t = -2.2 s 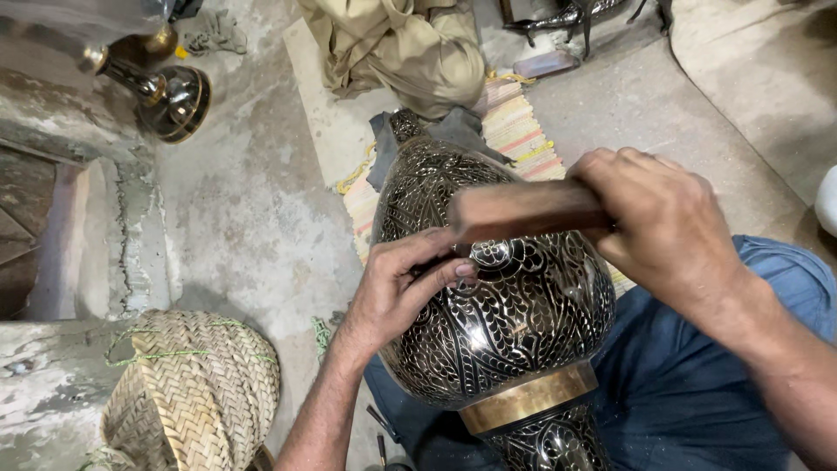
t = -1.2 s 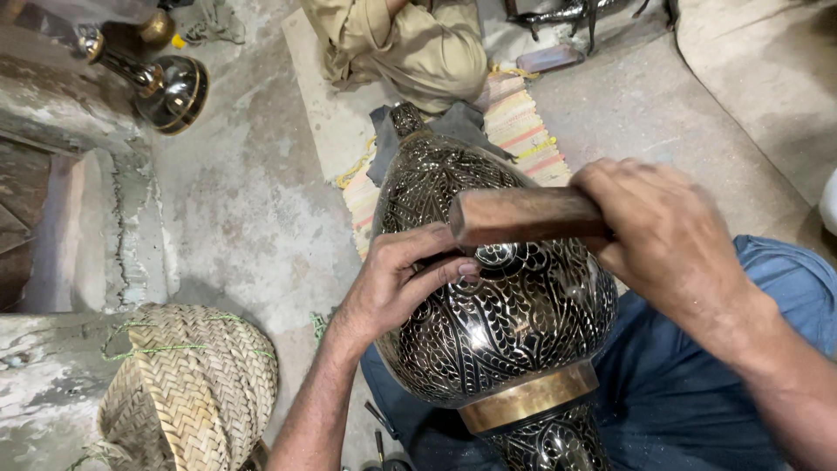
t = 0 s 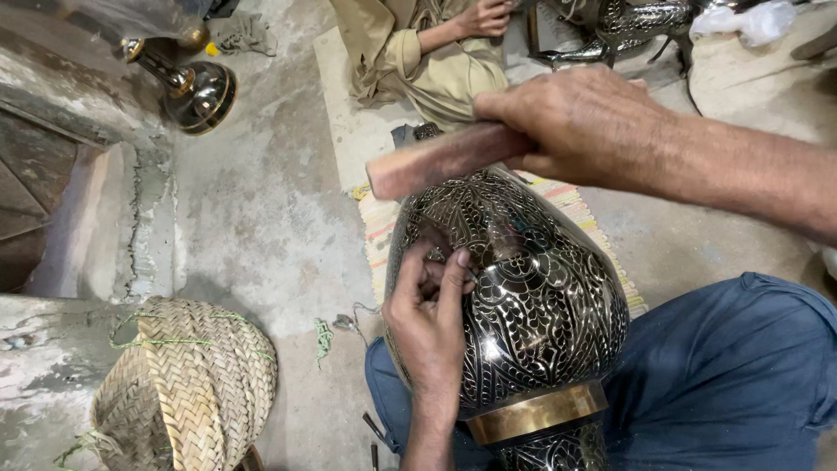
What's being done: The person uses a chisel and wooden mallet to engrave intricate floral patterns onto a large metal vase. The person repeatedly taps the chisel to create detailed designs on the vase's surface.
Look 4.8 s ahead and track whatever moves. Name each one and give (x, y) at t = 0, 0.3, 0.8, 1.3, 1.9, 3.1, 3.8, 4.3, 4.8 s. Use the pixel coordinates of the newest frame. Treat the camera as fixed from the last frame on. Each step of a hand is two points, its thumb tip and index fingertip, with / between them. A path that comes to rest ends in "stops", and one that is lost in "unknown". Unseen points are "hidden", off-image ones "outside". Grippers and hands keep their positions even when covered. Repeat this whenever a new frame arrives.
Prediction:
wooden mallet stick: (497, 141) (467, 108) (483, 135) (511, 161) (494, 147) (525, 164) (521, 168) (518, 163) (503, 154)
right hand: (503, 165)/(500, 128) (476, 150)/(489, 119) (506, 170)/(495, 138) (508, 180)/(503, 157) (511, 186)/(488, 136) (528, 185)/(489, 142) (506, 175)/(475, 140) (508, 177)/(492, 148) (505, 182)/(503, 137)

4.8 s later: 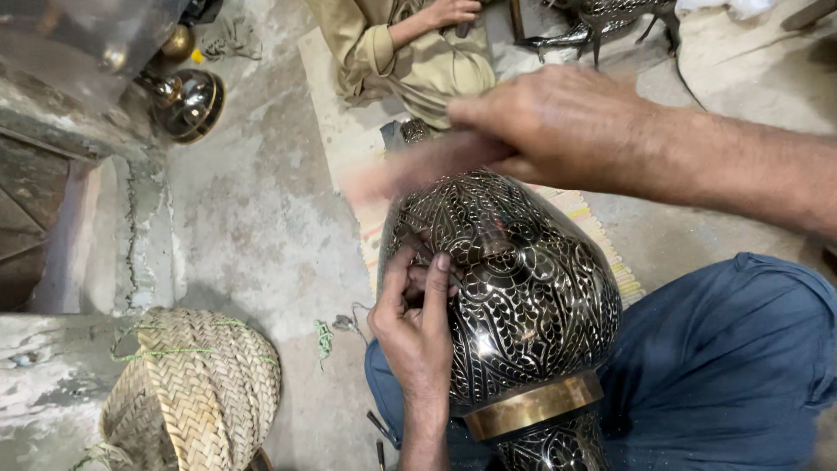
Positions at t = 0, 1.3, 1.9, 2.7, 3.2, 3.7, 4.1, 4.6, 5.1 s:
wooden mallet stick: (481, 147) (490, 140) (505, 158) (482, 130) (489, 151) (507, 156) (520, 69) (508, 107) (512, 138)
small metal chisel: (421, 249) (430, 238) (433, 237) (435, 235) (436, 232) (444, 217) stops
left hand: (441, 262)/(421, 244) (450, 256)/(426, 228) (451, 253)/(428, 226) (453, 253)/(429, 225) (453, 250)/(429, 227) (458, 238)/(448, 217) (461, 238)/(446, 210) (462, 237)/(450, 204) (460, 239)/(446, 209)
right hand: (485, 175)/(480, 129) (505, 154)/(478, 110) (499, 174)/(477, 135) (498, 170)/(488, 131) (505, 182)/(495, 147) (509, 179)/(492, 130) (493, 132)/(499, 105) (508, 145)/(511, 120) (520, 148)/(508, 123)

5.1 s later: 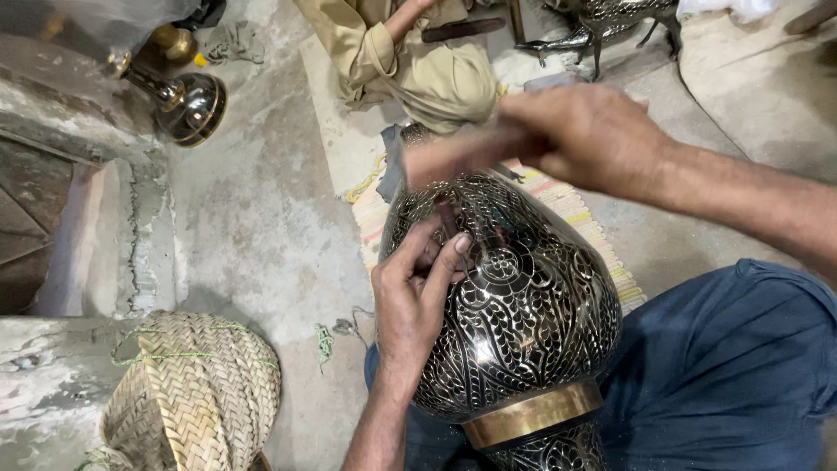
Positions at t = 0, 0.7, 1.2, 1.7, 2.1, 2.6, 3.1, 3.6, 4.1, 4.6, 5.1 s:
wooden mallet stick: (513, 141) (520, 158) (510, 136) (519, 108) (520, 125) (618, 191) hidden hidden hidden hidden hidden
small metal chisel: (447, 221) (450, 227) (451, 225) (453, 222) (453, 226) (311, 336) (323, 386) (349, 423) (362, 443) (375, 451) (385, 448)
large engraved black metal vase: (501, 297) (501, 297) (501, 297) (501, 297) (501, 297) (501, 297) (483, 317) (469, 329) outside outside outside
left hand: (460, 243)/(446, 213) (462, 250)/(449, 219) (461, 248)/(446, 215) (462, 250)/(455, 213) (462, 251)/(456, 215) (312, 335)/(303, 318) (332, 387)/(319, 369) (354, 422)/(344, 405) (366, 444)/(359, 425) (377, 448)/(369, 429) (386, 447)/(378, 429)
right hand: (521, 151)/(509, 126) (520, 159)/(503, 134) (513, 162)/(510, 131) (515, 164)/(515, 135) (527, 169)/(527, 135) (595, 212)/(604, 182) (577, 256)/(571, 254) (567, 250)/(559, 238) (447, 405)/(433, 320) (444, 447)/(428, 372) (455, 387)/(447, 328)

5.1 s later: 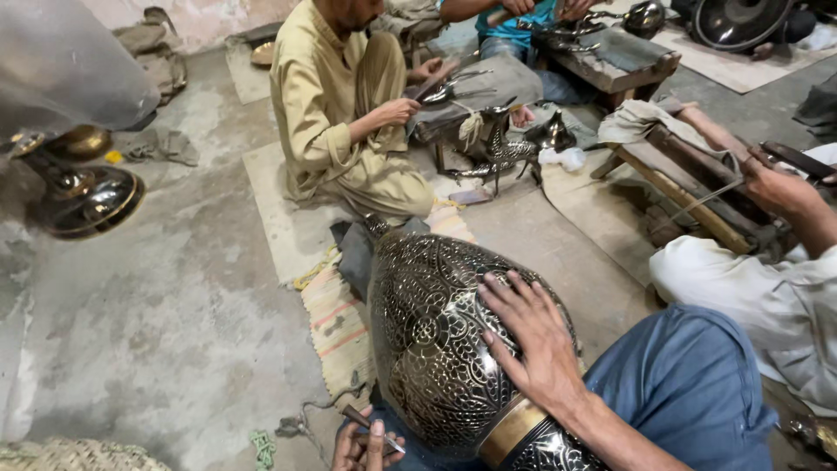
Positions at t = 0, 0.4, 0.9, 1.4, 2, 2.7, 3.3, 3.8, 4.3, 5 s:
wooden mallet stick: hidden (574, 392) (574, 392) (574, 392) (577, 346) (581, 293) (548, 251) (540, 244) (550, 253) (545, 261)
small metal chisel: (373, 428) (369, 444) (380, 410) (395, 362) (435, 306) (496, 283) (504, 275) stops
large engraved black metal vase: (468, 345) (455, 370) (434, 353) (507, 304) stops
left hand: (376, 425)/(366, 411) (370, 424)/(361, 407) (365, 424)/(357, 411) (405, 362)/(397, 336) (452, 300)/(445, 273) (498, 304)/(496, 274) (500, 299)/(503, 268) (501, 304)/(506, 271) stops
right hand: (487, 333)/(485, 288) (445, 378)/(436, 337) (436, 384)/(426, 373) (585, 306)/(585, 326) (590, 325)/(601, 306) (611, 298)/(605, 255) (586, 282)/(586, 239) (584, 246)/(599, 230) (593, 252)/(608, 234) (594, 266)/(605, 244)

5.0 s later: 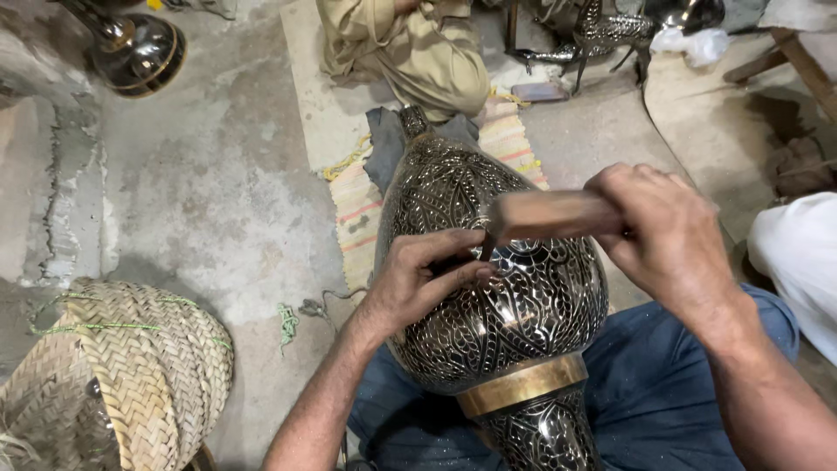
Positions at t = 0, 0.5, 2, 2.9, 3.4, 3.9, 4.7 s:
wooden mallet stick: (582, 213) (606, 204) (606, 223) (601, 211) (556, 191) (465, 139) (449, 122)
small metal chisel: (489, 243) (493, 243) (498, 248) (497, 244) (420, 251) (414, 250) (410, 249)
left hand: (485, 270)/(488, 235) (485, 274)/(490, 237) (485, 273)/(494, 237) (483, 275)/(494, 234) (438, 250)/(426, 230) (438, 257)/(425, 250) (432, 257)/(412, 240)
right hand: (585, 220)/(597, 194) (586, 221)/(604, 210) (595, 239)/(606, 214) (608, 247)/(611, 212) (546, 193)/(538, 171) (465, 162)/(441, 129) (450, 151)/(429, 122)

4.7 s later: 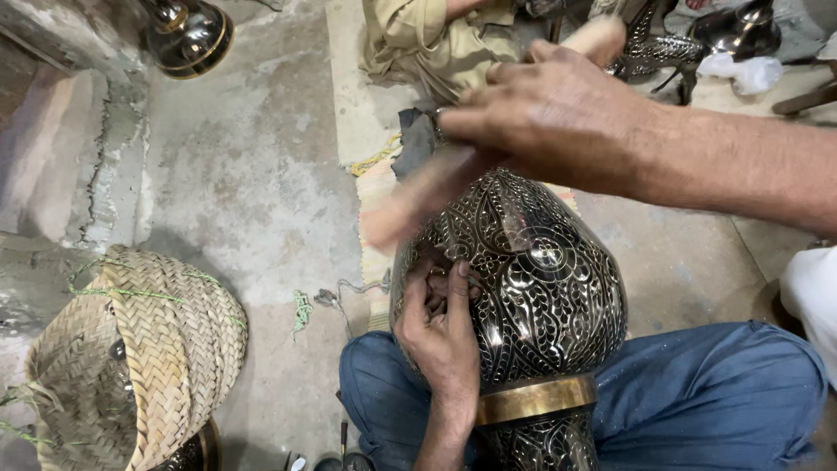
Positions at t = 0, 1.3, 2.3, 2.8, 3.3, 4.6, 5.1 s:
wooden mallet stick: (490, 137) (541, 147) (496, 167) (535, 176) (505, 133) (505, 183) (503, 159)
small metal chisel: (437, 259) (439, 267) (445, 262) (446, 264) (448, 264) (451, 266) (458, 262)
left hand: (459, 270)/(440, 251) (461, 273)/(454, 265) (464, 274)/(445, 254) (466, 277)/(448, 253) (464, 280)/(449, 255) (467, 281)/(453, 254) (472, 282)/(457, 259)
right hand: (488, 167)/(470, 136) (511, 163)/(496, 135) (528, 187)/(512, 163) (531, 181)/(513, 158) (507, 189)/(499, 153) (526, 195)/(492, 148) (525, 204)/(502, 166)

